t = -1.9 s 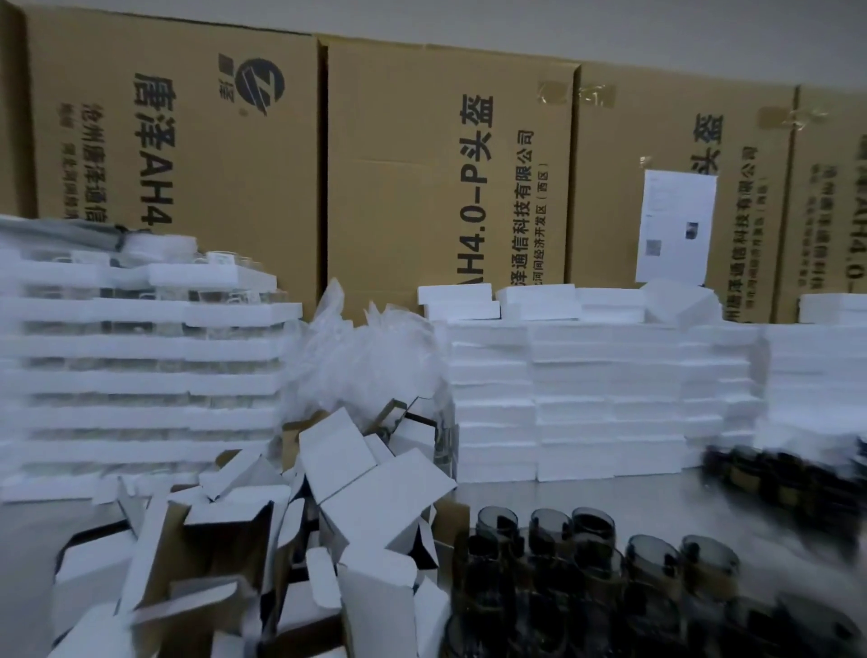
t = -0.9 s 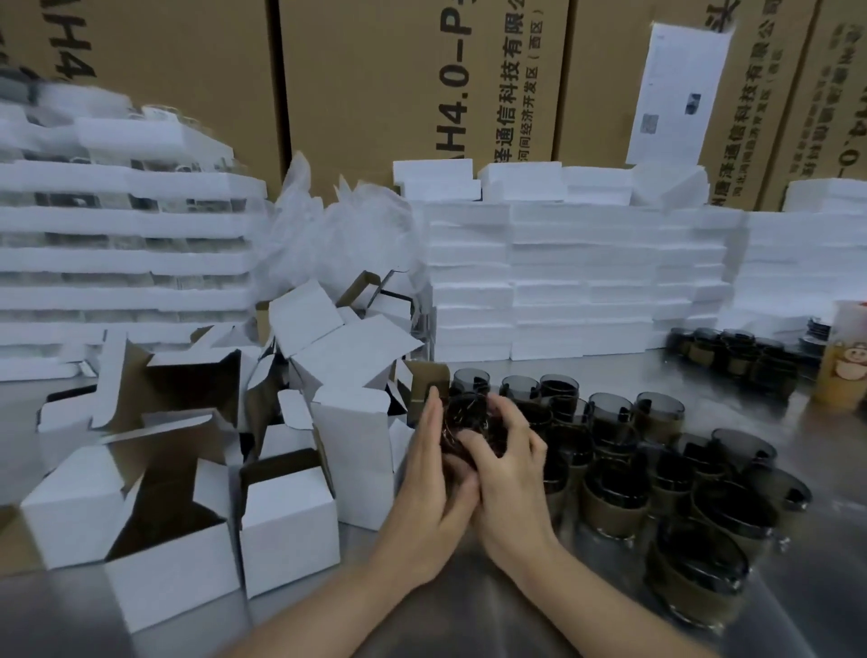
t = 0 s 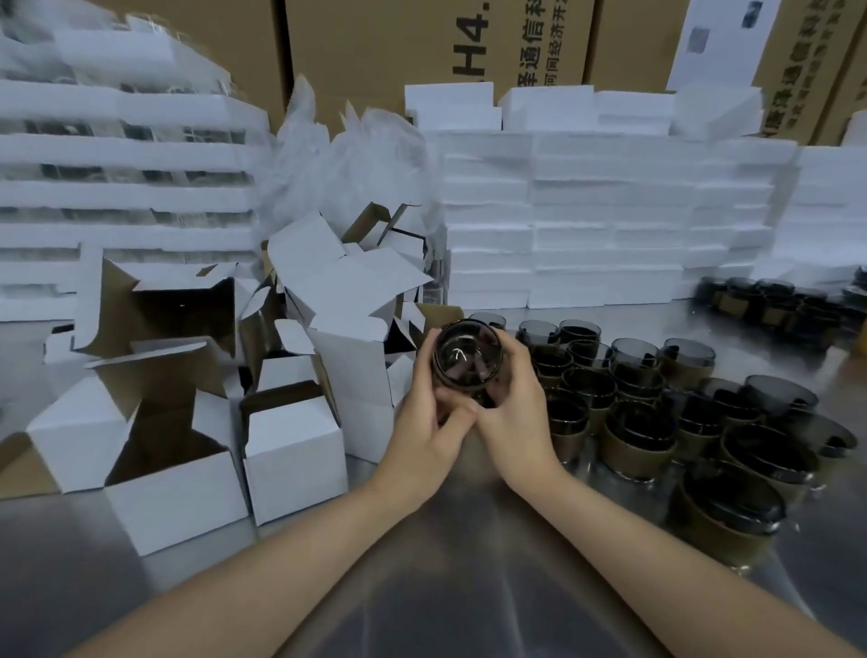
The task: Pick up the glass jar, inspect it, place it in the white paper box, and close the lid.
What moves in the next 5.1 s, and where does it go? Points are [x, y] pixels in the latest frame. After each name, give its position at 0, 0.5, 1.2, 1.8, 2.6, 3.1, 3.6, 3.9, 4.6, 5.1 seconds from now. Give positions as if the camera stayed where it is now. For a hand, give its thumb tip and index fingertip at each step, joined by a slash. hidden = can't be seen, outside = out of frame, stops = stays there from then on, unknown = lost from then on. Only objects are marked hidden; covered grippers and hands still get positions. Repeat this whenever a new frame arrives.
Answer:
smoked glass jar with brown sleeve: [469, 357] [479, 348] [487, 352] [477, 347] [480, 347] [472, 327] [497, 321] [505, 319] [486, 325] [503, 322]
small white paper box: [363, 400] [363, 400] [363, 400] [363, 400] [363, 400] [363, 400] [363, 400] [363, 400] [377, 375] [461, 457]
left hand: [471, 402]/[444, 335] [479, 393]/[446, 330] [476, 390]/[450, 330] [484, 390]/[456, 333] [479, 399]/[490, 361] [486, 422]/[477, 352] [482, 426]/[455, 339] [482, 420]/[467, 335] [454, 393]/[418, 394] [459, 409]/[434, 421]
right hand: [436, 393]/[480, 326] [466, 357]/[484, 334] [526, 325]/[445, 359] [499, 335]/[462, 334] [461, 388]/[497, 318] [485, 349]/[485, 331] [521, 333]/[456, 354] [529, 326]/[462, 342] [502, 337]/[470, 328] [513, 325]/[481, 316]

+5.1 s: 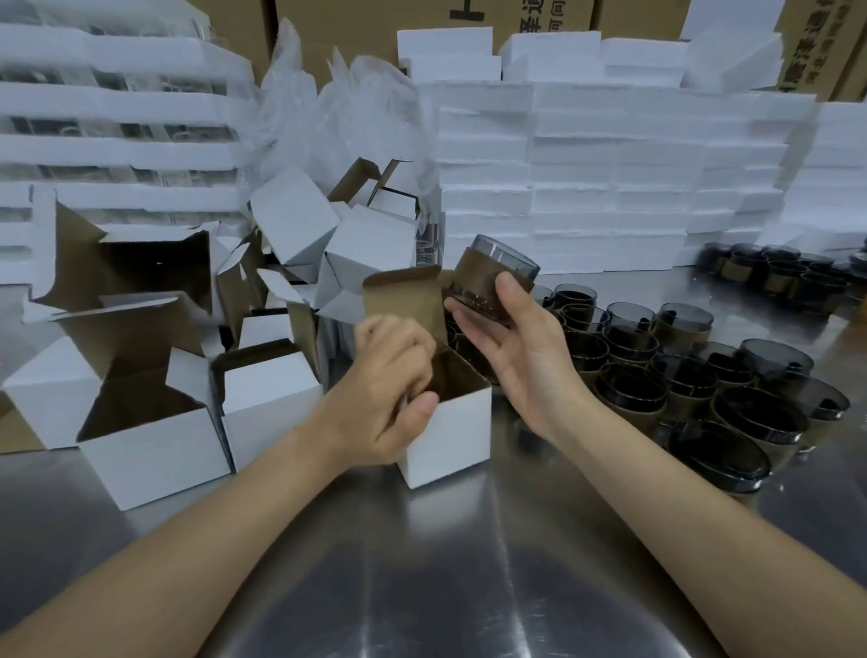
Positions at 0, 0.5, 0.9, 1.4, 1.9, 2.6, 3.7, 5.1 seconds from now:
smoked glass jar with brown sleeve: [490, 279] [464, 299] [474, 306] [441, 321] [453, 314] [443, 362] hidden hidden
small white paper box: [442, 414] [444, 397] [434, 385] [447, 394] [450, 398] [444, 387] [439, 387] [517, 229]
left hand: [440, 366]/[417, 380] [424, 372]/[415, 305] [394, 340]/[382, 304] [426, 354]/[409, 309] [418, 349]/[404, 311] [430, 360]/[419, 314] [406, 321]/[432, 319] [444, 349]/[445, 326]
right hand: [500, 281]/[470, 275] [473, 302]/[453, 288] [474, 306]/[484, 260] [443, 332]/[462, 309] [468, 319]/[477, 300] [457, 331]/[446, 313] [453, 334]/[440, 318] [518, 212]/[535, 184]

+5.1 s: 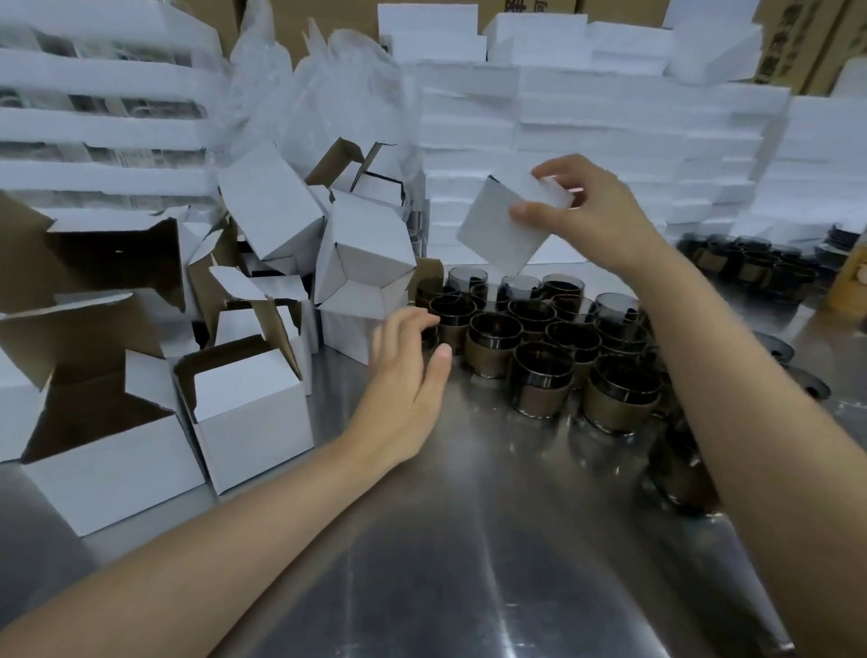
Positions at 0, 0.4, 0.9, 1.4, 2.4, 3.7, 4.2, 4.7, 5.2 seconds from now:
smoked glass jar with brown sleeve: [421, 339] [421, 339] [421, 339] [415, 342] [423, 310] [408, 315] [413, 303] [421, 310] [408, 310]
small white paper box: [512, 218] [507, 233] [467, 250] [471, 257] stops
left hand: [439, 344]/[437, 320] [439, 357]/[444, 338] [441, 358]/[441, 331] [426, 359]/[402, 313] [409, 313]/[413, 304] [371, 309]/[422, 309] [382, 307]/[432, 310] [379, 315]/[425, 319] [379, 300]/[429, 306]
right hand: [514, 200]/[530, 172] [500, 224]/[523, 197] [488, 245]/[482, 231] [463, 311]/[445, 265] [409, 343]/[445, 284] [385, 348]/[430, 280] [396, 336]/[438, 276] [395, 339]/[445, 292] [391, 347]/[433, 282]

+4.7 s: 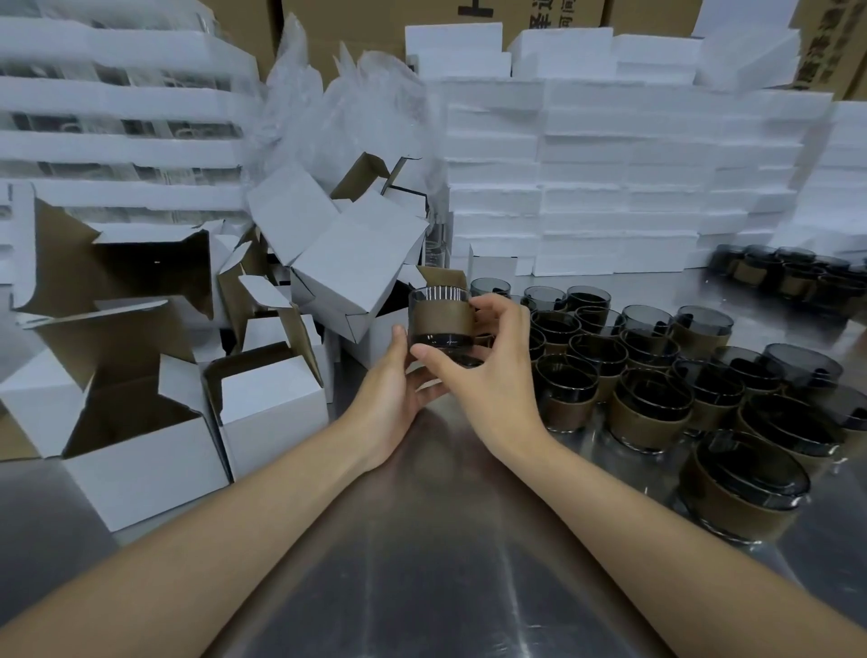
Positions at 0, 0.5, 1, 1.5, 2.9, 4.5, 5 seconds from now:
small white paper box: [272, 411] [272, 411] [272, 411] [272, 411] [272, 411] [272, 411] [318, 412]
left hand: [400, 324]/[446, 329] [401, 309]/[450, 316] [389, 321]/[436, 318] [408, 320]/[453, 324] [435, 326]/[441, 327] [424, 338]/[426, 310] unknown
right hand: [415, 348]/[466, 301] [411, 356]/[454, 292] [424, 344]/[458, 284] [419, 358]/[472, 297] [481, 300]/[416, 338] [444, 328]/[464, 294] [437, 327]/[473, 281]

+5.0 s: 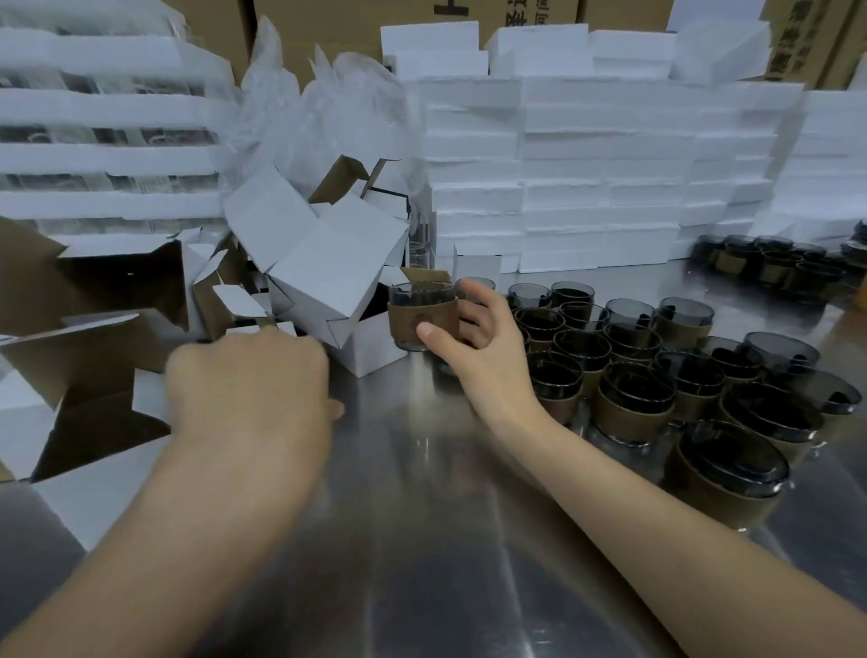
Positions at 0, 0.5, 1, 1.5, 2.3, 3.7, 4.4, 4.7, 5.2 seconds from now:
smoked glass jar with brown sleeve: [423, 315] [426, 309] [462, 294] [508, 249] [421, 315] hidden hidden hidden hidden
small white paper box: [300, 420] [344, 420] [404, 406] [428, 394] [421, 392] [421, 391] [420, 385] [434, 381] [452, 354]
right hand: [419, 329]/[455, 282] [424, 322]/[456, 276] [454, 298]/[492, 252] [516, 267]/[537, 240] [418, 342]/[432, 302] [423, 337]/[405, 327] [411, 380]/[391, 349] [441, 382]/[410, 345] [461, 397]/[431, 301]

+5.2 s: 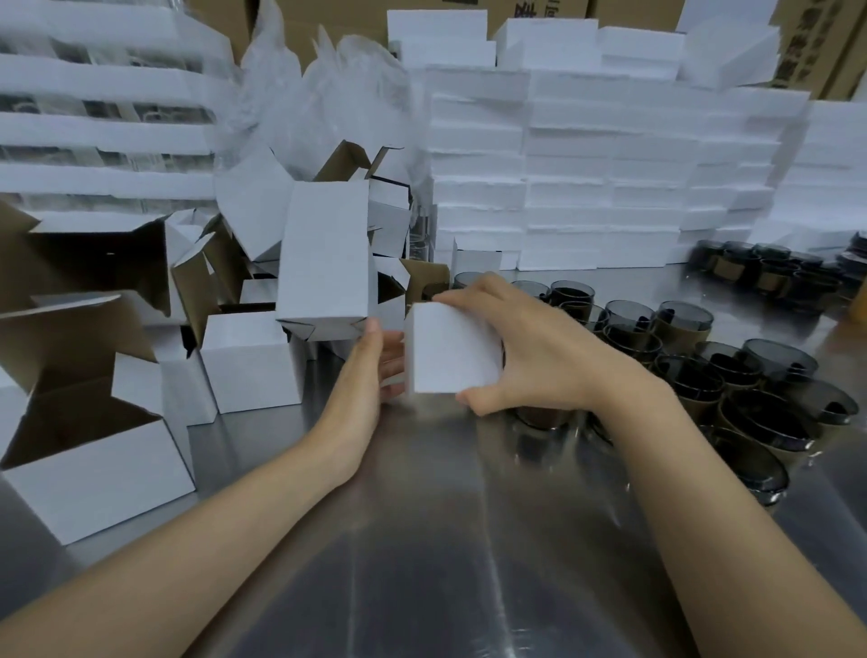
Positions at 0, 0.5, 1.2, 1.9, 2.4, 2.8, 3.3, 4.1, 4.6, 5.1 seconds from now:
smoked glass jar with brown sleeve: hidden [452, 328] [452, 328] [455, 337] [456, 339] [430, 362] [423, 326] [426, 329] [429, 317] [431, 312]
small white paper box: [451, 349] [526, 195] [472, 221] [479, 223] stops
left hand: [372, 313]/[411, 332] [399, 358]/[427, 365] [404, 374]/[431, 368] [380, 333]/[449, 416] [438, 393]/[436, 366] [459, 376]/[432, 339] [428, 350]/[415, 314] [437, 345]/[426, 309] [429, 342]/[411, 304] [397, 330]/[422, 312]
right hand: [459, 394]/[432, 294] [502, 224]/[550, 162] [497, 238]/[481, 208] [452, 346]/[429, 314] [456, 356]/[438, 334] [441, 331]/[437, 295] [443, 325]/[429, 293] [438, 343]/[429, 308] [434, 340]/[432, 300] [406, 342]/[456, 283]

